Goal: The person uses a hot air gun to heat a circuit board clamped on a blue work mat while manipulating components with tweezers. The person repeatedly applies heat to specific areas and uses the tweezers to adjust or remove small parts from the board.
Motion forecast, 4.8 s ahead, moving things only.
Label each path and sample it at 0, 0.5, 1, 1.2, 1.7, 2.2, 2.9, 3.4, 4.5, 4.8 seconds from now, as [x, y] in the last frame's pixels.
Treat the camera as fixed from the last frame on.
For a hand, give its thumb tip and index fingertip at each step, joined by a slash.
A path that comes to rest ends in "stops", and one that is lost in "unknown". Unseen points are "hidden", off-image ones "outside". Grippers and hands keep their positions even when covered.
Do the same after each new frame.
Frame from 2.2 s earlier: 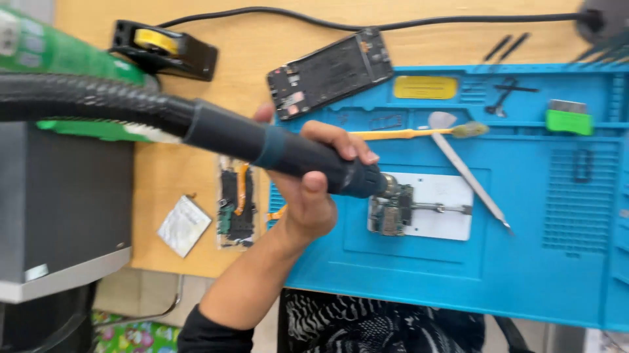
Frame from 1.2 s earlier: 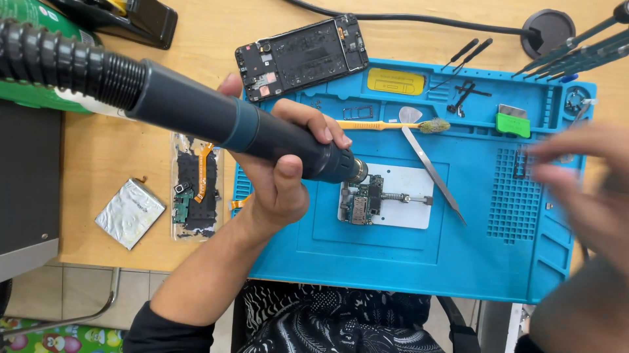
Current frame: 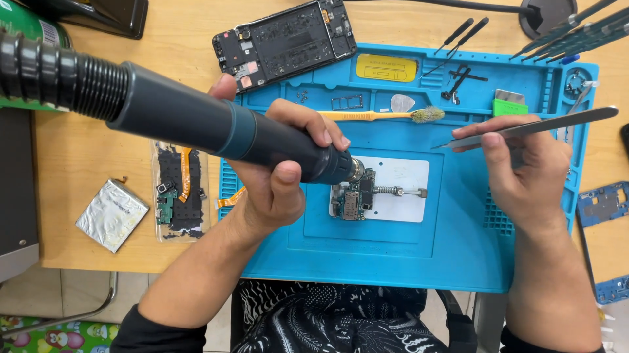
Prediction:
black hot air gun: [244, 135] [252, 136] [254, 137] [253, 137] [254, 137] [253, 136] [260, 141] stops
metal tweezers: [526, 129] [485, 150] [506, 151] [485, 152] [509, 165] [501, 157] [505, 158] [466, 167] stops
left hand: [290, 164]/[238, 83] [298, 165]/[247, 85] [298, 167]/[251, 86] [298, 167]/[249, 85] [299, 168]/[252, 87] [299, 167]/[246, 84] [304, 171]/[258, 89] [303, 172]/[256, 90] [306, 171]/[261, 92] [305, 172]/[262, 91]
right hand: [487, 131]/[480, 130] [451, 147]/[458, 141] [461, 162]/[467, 157] [460, 170]/[450, 162] [470, 169]/[473, 159] [442, 156]/[465, 151] [459, 164]/[443, 158] [423, 171]/[413, 168] [426, 172]/[411, 171] [428, 168]/[408, 165]

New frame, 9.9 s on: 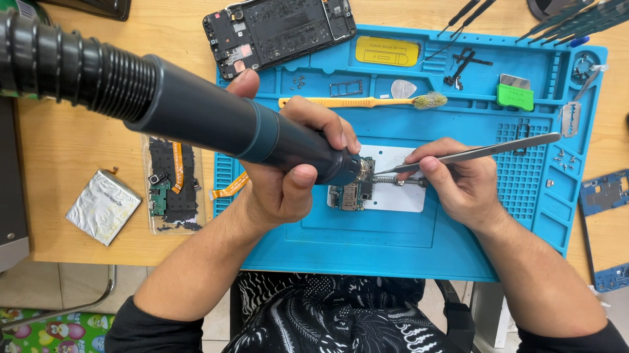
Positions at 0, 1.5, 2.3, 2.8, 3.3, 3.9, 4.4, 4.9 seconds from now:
black hot air gun: [263, 134] [271, 139] [270, 124] [274, 125] [269, 125] [264, 127] [266, 132] [266, 136]
metal tweezers: [469, 155] [463, 159] hidden hidden hidden [499, 159] [492, 151] [478, 162]
left hand: [308, 171]/[264, 82] [310, 170]/[262, 77] [313, 159]/[272, 66] [315, 158]/[259, 57] [311, 159]/[261, 58] [307, 160]/[261, 74] [310, 170]/[264, 78] [312, 174]/[268, 86]

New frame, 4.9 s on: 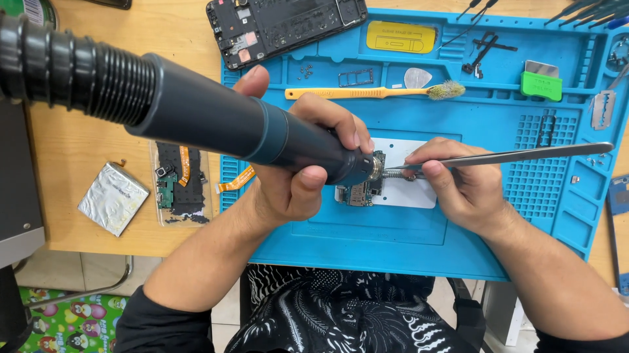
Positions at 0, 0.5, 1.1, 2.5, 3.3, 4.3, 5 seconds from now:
black hot air gun: [267, 132] [259, 127] [266, 135] [252, 128] [254, 129] [258, 128] [263, 134]
metal tweezers: [496, 158] [495, 158] [503, 161] [465, 246] [496, 229] [490, 192] [490, 190]
left hand: [316, 173]/[270, 79] [311, 168]/[261, 69] [317, 175]/[267, 75] [311, 167]/[248, 73] [311, 167]/[253, 69] [310, 171]/[260, 70] [315, 175]/[267, 78]
right hand: [427, 164]/[411, 159] [425, 163]/[409, 158] [429, 163]/[412, 154] [419, 222]/[401, 195] [435, 209]/[414, 184] [424, 178]/[406, 172] [422, 176]/[406, 171]

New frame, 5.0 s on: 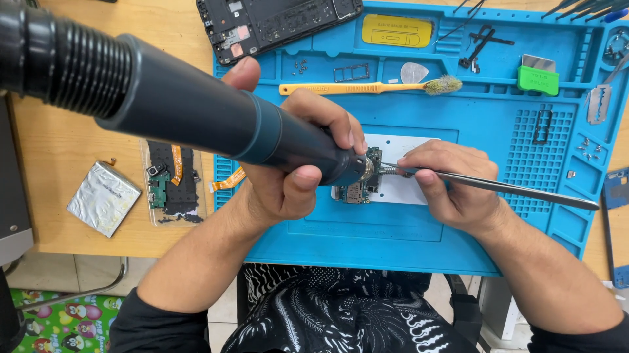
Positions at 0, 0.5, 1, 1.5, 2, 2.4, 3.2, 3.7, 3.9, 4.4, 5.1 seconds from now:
black hot air gun: [258, 129] [256, 130] [265, 131] [259, 136] [45, 171] outside outside outside outside outside outside
metal tweezers: [488, 185] [495, 183] [488, 181] [484, 181] [467, 195] [433, 108] outside [379, 24] [409, 38] [532, 97] [473, 91]
black phone screen assembly: [279, 17] [279, 17] [279, 17] [279, 17] [279, 17] [279, 17] [271, 5] outside outside outside [298, 39]
left hand: [312, 172]/[261, 71] [315, 169]/[255, 68] [318, 179]/[276, 75] [319, 178]/[268, 74] [16, 225]/[118, 131] outside/[23, 166] outside/[25, 153] outside/[26, 150] outside/[48, 153] outside/[49, 158] outside/[72, 148]
right hand: [420, 172]/[404, 166] [423, 171]/[404, 169] [416, 177]/[398, 178] [413, 177]/[397, 179] [427, 175]/[408, 154] [410, 96]/[407, 83] [307, 60]/outside outside outside [493, 9]/outside [432, 65]/[435, 50]

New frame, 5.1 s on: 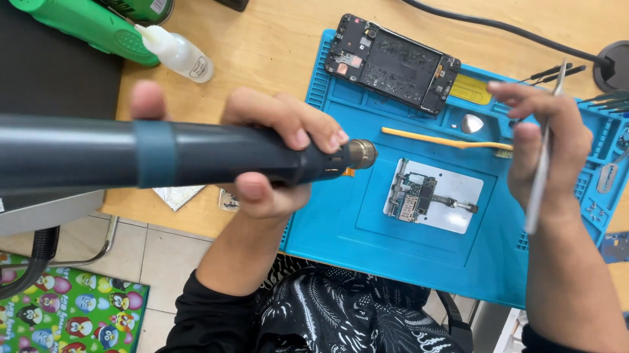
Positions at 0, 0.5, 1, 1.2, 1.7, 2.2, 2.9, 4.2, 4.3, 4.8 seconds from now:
black hot air gun: [157, 154] [338, 177] [346, 168] [349, 165] [362, 166] [369, 167] stops
metal tweezers: [545, 149] [480, 223] [504, 220] [517, 221] [507, 217] [526, 221] [520, 220] [511, 239] stops
metal board holder with clamped circuit board: [433, 196] [435, 195] [451, 188] stops
left hand: [251, 186]/[290, 135] [406, 211]/[407, 173] [406, 201]/[403, 150] [412, 201]/[410, 162] [426, 196]/[420, 168] [431, 200]/[428, 171] [432, 195]/[428, 166] [427, 194]/[426, 165] stops
right hand: [524, 125]/[513, 112] [440, 204]/[457, 192] [470, 192]/[465, 169] [486, 186]/[492, 181] [479, 192]/[467, 173] [508, 214]/[498, 181] [468, 206]/[454, 202] [448, 219]/[439, 215] stops

